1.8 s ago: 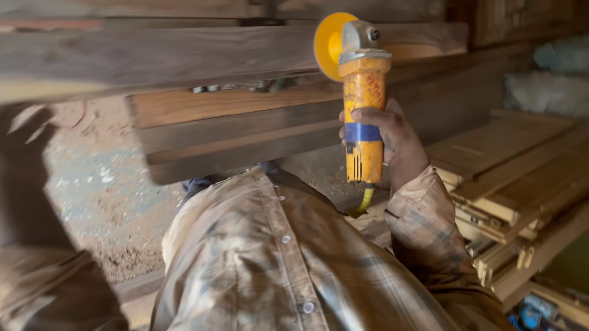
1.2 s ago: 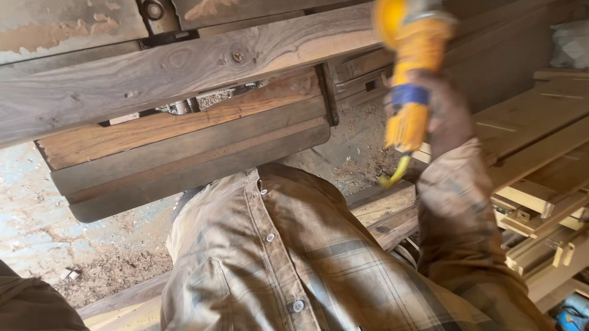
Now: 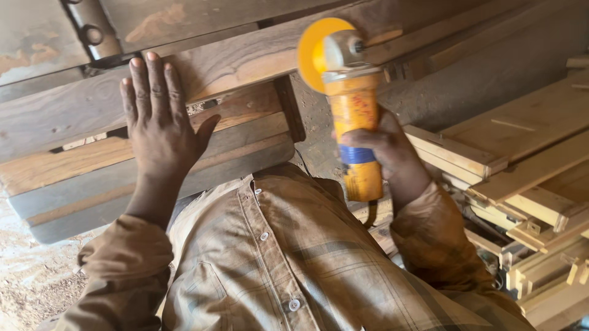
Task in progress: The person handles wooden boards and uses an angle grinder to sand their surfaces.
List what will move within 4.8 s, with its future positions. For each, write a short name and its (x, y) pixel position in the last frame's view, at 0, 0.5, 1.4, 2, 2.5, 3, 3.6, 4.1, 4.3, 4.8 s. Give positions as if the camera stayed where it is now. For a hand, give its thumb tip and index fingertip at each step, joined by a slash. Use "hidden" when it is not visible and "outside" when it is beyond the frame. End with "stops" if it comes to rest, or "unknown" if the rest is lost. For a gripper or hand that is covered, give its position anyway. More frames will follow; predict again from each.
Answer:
yellow angle grinder: (352, 106) (469, 95) (446, 140) (255, 102) outside outside (164, 129) (311, 97) (347, 78) (108, 120)
long wooden board with mortise and notched ends: (129, 94) (121, 95) (151, 73) (129, 67) stops
left hand: (217, 117)/(162, 65) (221, 97)/(166, 44) (190, 101)/(178, 18) (255, 158)/(231, 117) (30, 196)/(10, 159) outside (187, 178)/(167, 134) (323, 142)/(301, 97) (352, 119)/(330, 77) (145, 161)/(120, 121)
right hand: (351, 137)/(344, 120) (468, 111)/(451, 102) (446, 158)/(433, 141) (252, 126)/(247, 105) outside/(8, 178) outside (159, 162)/(171, 138) (310, 122)/(309, 108) (339, 92)/(336, 78) (102, 146)/(115, 130)

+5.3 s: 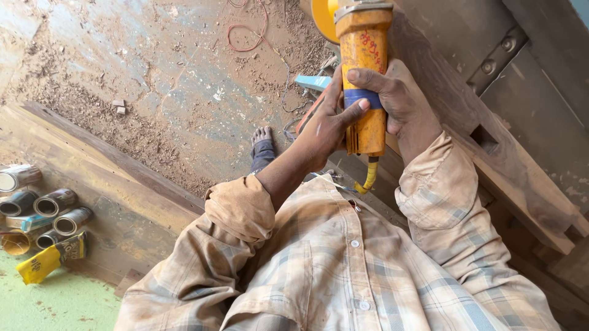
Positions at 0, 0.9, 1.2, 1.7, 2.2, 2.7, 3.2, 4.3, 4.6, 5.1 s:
yellow angle grinder: (364, 57) (406, 62) (381, 38) (443, 115) (521, 210) (582, 269) (555, 271) (389, 108) (467, 191) (541, 262)
left hand: (368, 103)/(345, 65) (411, 103)/(388, 60) (388, 79)/(364, 40) (441, 159)/(418, 116) (512, 246)/(498, 201) (563, 292)/(553, 254) (534, 295)/(529, 256) (387, 152)/(376, 110) (452, 229)/(449, 186) (523, 290)/(517, 249)
right hand: (357, 74)/(348, 71) (399, 75)/(387, 72) (375, 54)/(365, 52) (438, 132)/(426, 126) (520, 225)/(504, 207) outside/(574, 265) (557, 278)/(546, 263) (385, 127)/(375, 114) (462, 205)/(449, 191) (542, 270)/(531, 258)

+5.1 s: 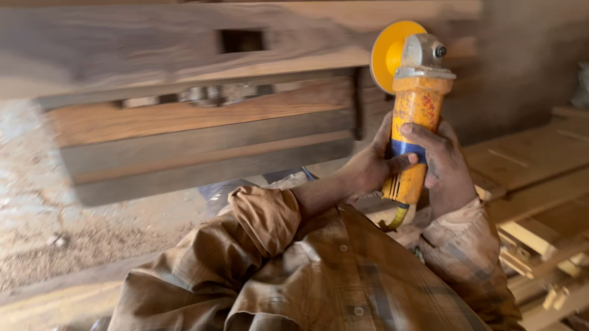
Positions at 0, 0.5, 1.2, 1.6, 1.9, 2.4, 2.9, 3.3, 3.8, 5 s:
yellow angle grinder: (416, 110) (518, 113) (509, 153) (508, 179) (495, 158) (413, 99) (168, 86) outside (73, 114) (463, 75)
long wooden board with mortise and notched ends: (225, 42) (225, 42) (234, 43) (232, 58) (214, 46) (212, 33) stops
left hand: (416, 156)/(396, 108) (487, 151)/(484, 109) (261, 63)/(230, 34) (271, 82)/(253, 27) (246, 57)/outside (307, 108)/(277, 56) (183, 137)/(176, 94) outside (105, 161)/(110, 118) (466, 113)/(433, 85)
right hand: (412, 126)/(406, 112) (519, 125)/(498, 113) (512, 177)/(489, 158) (513, 199)/(491, 180) (500, 180)/(479, 161) (414, 130)/(401, 100) (161, 107)/(167, 93) outside (32, 149)/(70, 120) (469, 88)/(454, 76)

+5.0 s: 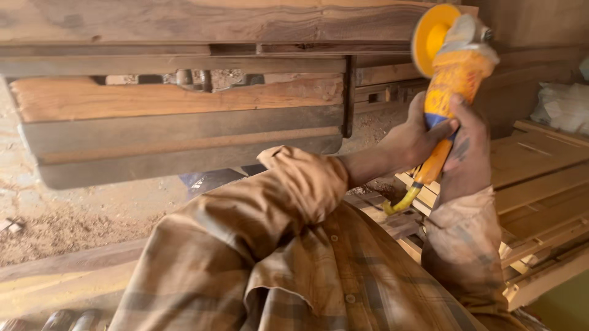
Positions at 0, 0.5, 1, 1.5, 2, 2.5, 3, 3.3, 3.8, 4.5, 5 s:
yellow angle grinder: (451, 87) (223, 71) outside outside (193, 76) (386, 83) (383, 71) (147, 76) (117, 89) (433, 76) (396, 71)
left hand: (451, 124)/(422, 94) (247, 119)/(218, 78) outside outside (216, 129)/(199, 87) (392, 123)/(363, 88) (371, 104)/(358, 87) (126, 130)/(149, 128) (88, 145)/(119, 137) (425, 103)/(411, 83) (376, 100)/(364, 77)
right hand: (457, 100)/(444, 87) (214, 98)/(213, 83) outside outside (172, 110)/(184, 81) (386, 100)/(375, 89) (378, 84)/(372, 64) (122, 117)/(120, 88) (79, 136)/(95, 105) (414, 77)/(403, 69) (392, 84)/(381, 71)

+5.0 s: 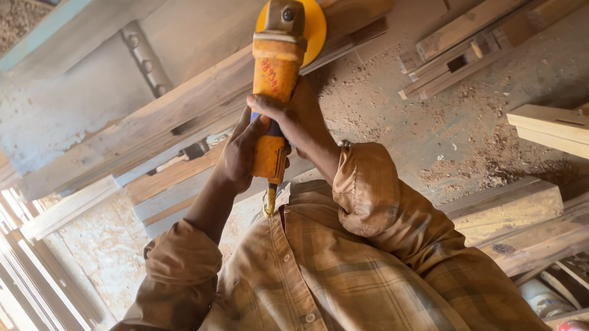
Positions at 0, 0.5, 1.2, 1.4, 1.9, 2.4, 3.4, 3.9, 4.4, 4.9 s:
yellow angle grinder: (276, 81) (159, 145) (135, 176) (237, 128) (466, 52) (319, 148) (121, 215) (193, 186) (291, 148) (408, 90)
left hand: (262, 117)/(269, 97) (155, 178)/(173, 162) (162, 200)/(178, 183) (256, 154)/(264, 133) (472, 109)/(437, 54) (343, 203)/(319, 156) (153, 226)/(138, 209) (226, 200)/(204, 183) (329, 169)/(296, 149) (439, 133)/(399, 105)
right hand: (252, 102)/(263, 89) (137, 168)/(154, 147) (121, 204)/(126, 181) (221, 152)/(222, 129) (460, 84)/(456, 61) (318, 184)/(309, 157) (129, 237)/(124, 208) (197, 212)/(186, 184) (298, 174)/(278, 143) (413, 123)/(395, 89)

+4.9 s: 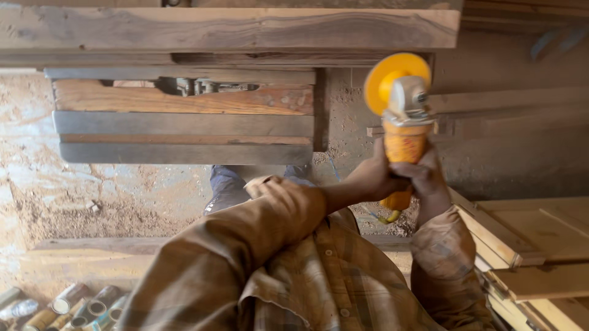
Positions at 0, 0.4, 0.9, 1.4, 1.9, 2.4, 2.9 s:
yellow angle grinder: (403, 138) (469, 163) (468, 146) (453, 198) (490, 245) (558, 140) (553, 43)
long wooden board with mortise and notched ends: (179, 35) (179, 35) (179, 35) (179, 35) (178, 33) (187, 57) (195, 76)
left hand: (408, 185)/(386, 146) (422, 222)/(432, 154) (394, 213)/(432, 161) (260, 114)/(243, 55) (179, 45)/outside unknown
right hand: (397, 168)/(394, 133) (454, 190)/(459, 150) (463, 171)/(451, 137) (450, 219)/(442, 189) (497, 270)/(479, 234) (581, 142)/(544, 127) (564, 41)/(543, 38)

